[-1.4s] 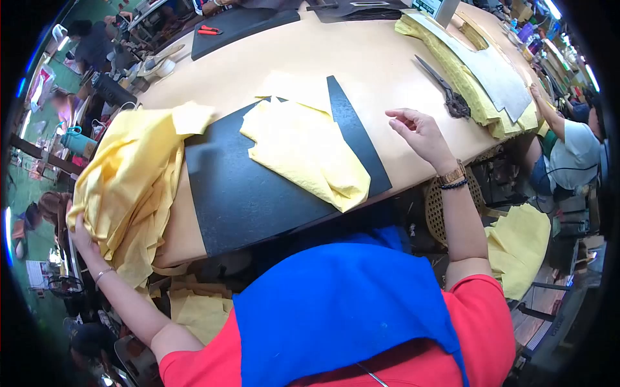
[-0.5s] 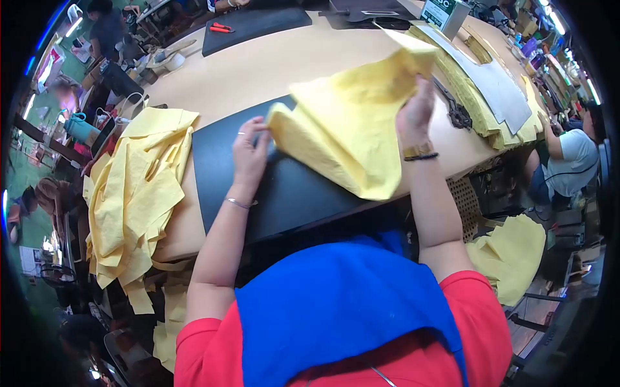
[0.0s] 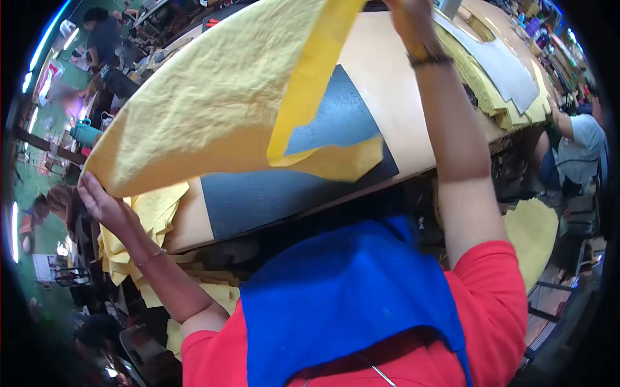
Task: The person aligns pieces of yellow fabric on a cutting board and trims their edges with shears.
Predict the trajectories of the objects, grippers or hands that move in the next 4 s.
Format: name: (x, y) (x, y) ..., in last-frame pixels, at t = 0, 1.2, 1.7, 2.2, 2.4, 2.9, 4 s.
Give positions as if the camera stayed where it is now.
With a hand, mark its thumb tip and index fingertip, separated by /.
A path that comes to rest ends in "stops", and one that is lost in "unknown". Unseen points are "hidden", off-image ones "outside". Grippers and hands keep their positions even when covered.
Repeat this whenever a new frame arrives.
yellow U-shaped fabric piece: (218, 102) (260, 97) (287, 88) (285, 86) (255, 86) (308, 165) (236, 136)
left hand: (90, 174)/(92, 167) (270, 150)/(270, 151) (299, 154)/(290, 125) (259, 77)/(258, 76) (173, 100)/(175, 96) (293, 136)/(276, 108) (291, 135)/(290, 119)
right hand: outside (243, 102)/(248, 94) (447, 87)/(451, 77) (324, 105)/(323, 90) (315, 74)/(317, 74) (332, 91)/(331, 75) (453, 96)/(463, 95)

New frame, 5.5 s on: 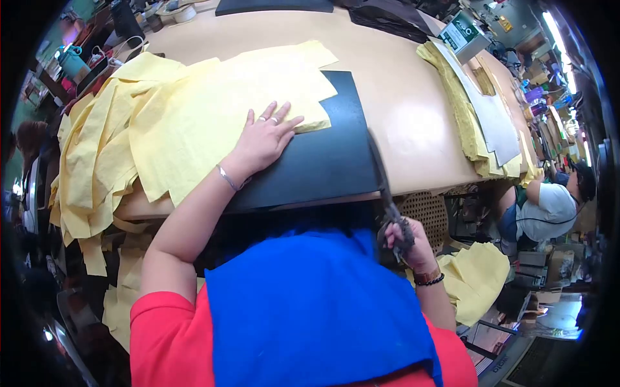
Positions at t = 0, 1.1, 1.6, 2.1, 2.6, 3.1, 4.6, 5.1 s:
yellow U-shaped fabric piece: (223, 114) (293, 143) (279, 154) (275, 172) (275, 173) (275, 174) hidden hidden
large dark metal shears: (389, 205) (380, 209) (385, 211) (377, 215) (372, 214) (376, 221) (373, 208) (374, 205)
left hand: (293, 135)/(298, 116) (323, 42)/(315, 49) (317, 124)/(306, 86) (319, 147)/(304, 102) unknown
right hand: (392, 226)/(388, 233) (386, 245)/(377, 244) (408, 235)/(383, 248) (386, 236)/(374, 248) (371, 243)/(370, 247) (376, 253)/(373, 256) (371, 232)/(367, 237) (370, 229)/(366, 235)

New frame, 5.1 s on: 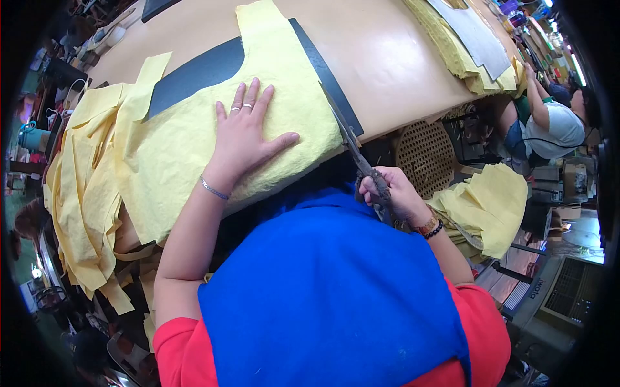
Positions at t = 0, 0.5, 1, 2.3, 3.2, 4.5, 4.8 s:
yellow U-shaped fabric piece: hidden hidden (205, 151) hidden (205, 157) (204, 163) (203, 165)
right hand: (363, 182)/(360, 189) (363, 181)/(361, 188) (363, 178)/(360, 186) (355, 166)/(352, 174) (356, 173)/(353, 181) stops

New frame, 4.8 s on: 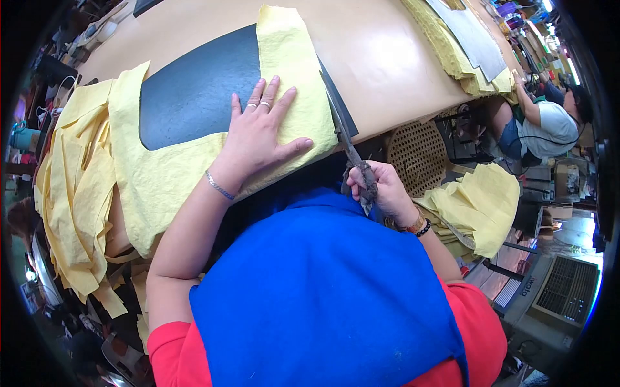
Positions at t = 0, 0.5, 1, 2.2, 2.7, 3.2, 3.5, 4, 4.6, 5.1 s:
yellow U-shaped fabric piece: (194, 166) (185, 171) (179, 176) (178, 190) (176, 190) (176, 198) (175, 203) (171, 209) (274, 141) (275, 147)
large dark metal shears: (349, 147) (347, 141) (347, 140) (347, 138) (347, 139) (347, 141) (346, 139) (345, 137) (359, 145) (363, 133)
left hand: (310, 142)/(289, 90) (305, 119)/(291, 75) (308, 132)/(292, 85) (311, 139)/(295, 93) (312, 127)/(296, 84) unknown
right hand: (351, 171)/(349, 182) (350, 166)/(345, 173) (351, 165)/(348, 176) (349, 156)/(347, 171) (349, 160)/(346, 173) (348, 165)/(343, 172) (347, 159)/(342, 168) (345, 159)/(339, 168) (381, 170)/(376, 187) (392, 160)/(392, 164)

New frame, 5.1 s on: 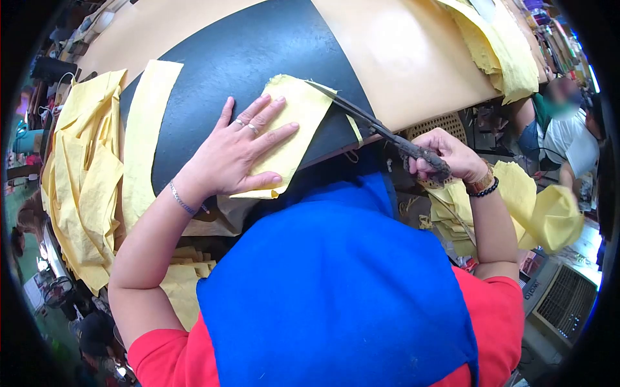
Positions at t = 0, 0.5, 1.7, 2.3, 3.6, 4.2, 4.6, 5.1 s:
yellow U-shaped fabric piece: (286, 145) (286, 139) hidden (282, 144) (247, 105) (267, 128) (236, 75) (181, 102)
large dark metal shears: (386, 134) (389, 129) (375, 114) (374, 107) (341, 47) (443, 67) (449, 84) (399, 111)
right hand: (416, 168)/(415, 170) (419, 166)/(425, 168) (403, 144)/(409, 147) (400, 135)/(404, 136) (340, 86)/(333, 87) (431, 89)/(416, 91) (437, 114)/(423, 115) (393, 147)/(387, 152)

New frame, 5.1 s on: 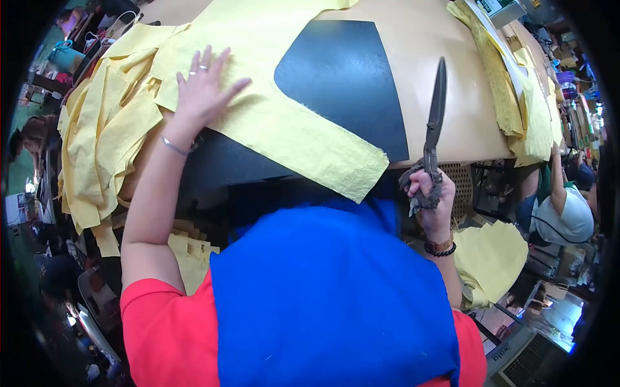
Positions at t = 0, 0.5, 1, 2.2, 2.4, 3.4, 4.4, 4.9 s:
yellow U-shaped fabric piece: (247, 77) (221, 76) (221, 79) (216, 54) (222, 54) (224, 57) (217, 67) (223, 78)
large dark metal shears: (431, 145) (397, 181) (392, 179) (394, 103) (393, 99) (386, 105) (404, 136) (419, 197)
left hand: (242, 80)/(223, 47) (293, 167)/(295, 105) (293, 179)/(314, 137) (287, 183)/(312, 132) (289, 184)/(315, 132) (289, 186)/(314, 131) (294, 187)/(321, 138) (314, 182)/(334, 151)
right hand: (419, 173)/(412, 177) (398, 215)/(398, 217) (382, 217)/(384, 214) (379, 140)/(382, 144) (378, 142)/(381, 144) (377, 154)/(381, 149) (404, 175)/(407, 178) (455, 229)/(447, 232)

